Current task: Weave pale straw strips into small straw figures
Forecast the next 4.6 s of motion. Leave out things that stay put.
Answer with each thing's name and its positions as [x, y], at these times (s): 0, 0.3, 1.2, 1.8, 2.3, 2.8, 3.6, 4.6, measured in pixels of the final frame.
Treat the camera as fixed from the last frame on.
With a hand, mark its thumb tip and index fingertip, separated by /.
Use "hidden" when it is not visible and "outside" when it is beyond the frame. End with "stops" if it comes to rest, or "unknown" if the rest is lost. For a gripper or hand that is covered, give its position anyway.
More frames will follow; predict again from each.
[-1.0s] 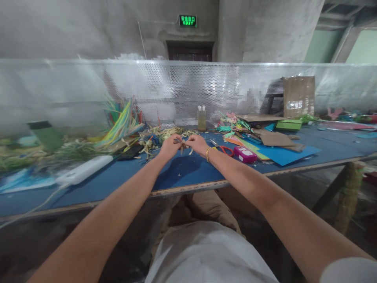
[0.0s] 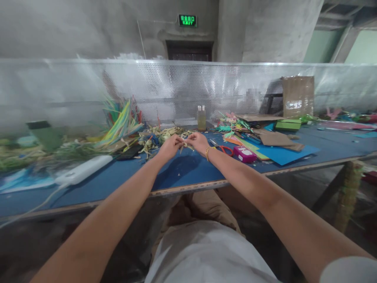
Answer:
left hand: [185, 144]/[182, 144] [187, 145]/[185, 143] [187, 139]/[189, 144] [189, 144]/[189, 148] [187, 144]/[185, 146] unknown

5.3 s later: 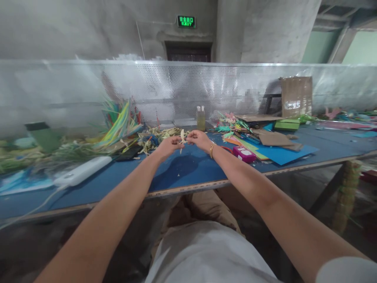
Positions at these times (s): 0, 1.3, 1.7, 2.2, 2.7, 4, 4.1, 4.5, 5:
left hand: [187, 147]/[186, 142] [188, 146]/[188, 149] [188, 146]/[188, 148] [184, 140]/[185, 143] [185, 147]/[183, 149] [187, 145]/[188, 148] [187, 147]/[188, 147] [185, 145]/[181, 142] [180, 141]/[177, 137]
right hand: [186, 140]/[189, 138] [184, 138]/[186, 142] [186, 136]/[188, 139] [185, 140]/[188, 143] [185, 139]/[189, 143] [186, 137]/[188, 141] [186, 136]/[187, 142] [182, 147]/[183, 146] [184, 145]/[185, 145]

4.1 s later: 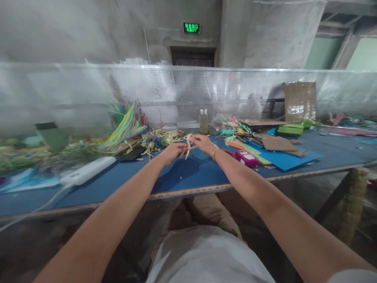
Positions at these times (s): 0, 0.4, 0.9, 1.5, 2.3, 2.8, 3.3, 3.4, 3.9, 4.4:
left hand: [189, 149]/[191, 149] [187, 147]/[184, 144] [183, 143]/[180, 139] [189, 148]/[190, 147] [187, 145]/[186, 142] [190, 148]/[188, 148] [189, 146]/[189, 146] [188, 146]/[187, 145] [191, 150]/[190, 152] unknown
right hand: [189, 139]/[190, 144] [185, 149]/[186, 148] [187, 147]/[188, 147] [188, 147]/[189, 142] [188, 139]/[190, 142] [186, 142]/[191, 146] [190, 139]/[194, 143] [191, 136]/[196, 142] [185, 144]/[186, 146] [185, 142]/[188, 145]

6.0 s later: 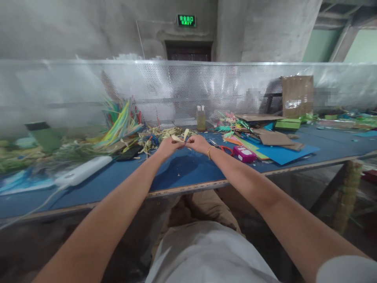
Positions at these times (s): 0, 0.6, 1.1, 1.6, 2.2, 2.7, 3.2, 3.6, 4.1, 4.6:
left hand: [186, 145]/[184, 145] [186, 144]/[185, 143] [182, 145]/[179, 139] [183, 147]/[181, 140] [181, 144]/[178, 140] [180, 141]/[180, 139] [181, 139]/[179, 145] stops
right hand: [185, 146]/[188, 148] [187, 146]/[190, 148] [187, 139]/[188, 134] [185, 146]/[186, 146] [182, 144]/[187, 144] [185, 144]/[184, 141] [188, 138]/[188, 139] [186, 142]/[184, 142] [183, 141]/[186, 142] [184, 138]/[188, 144]

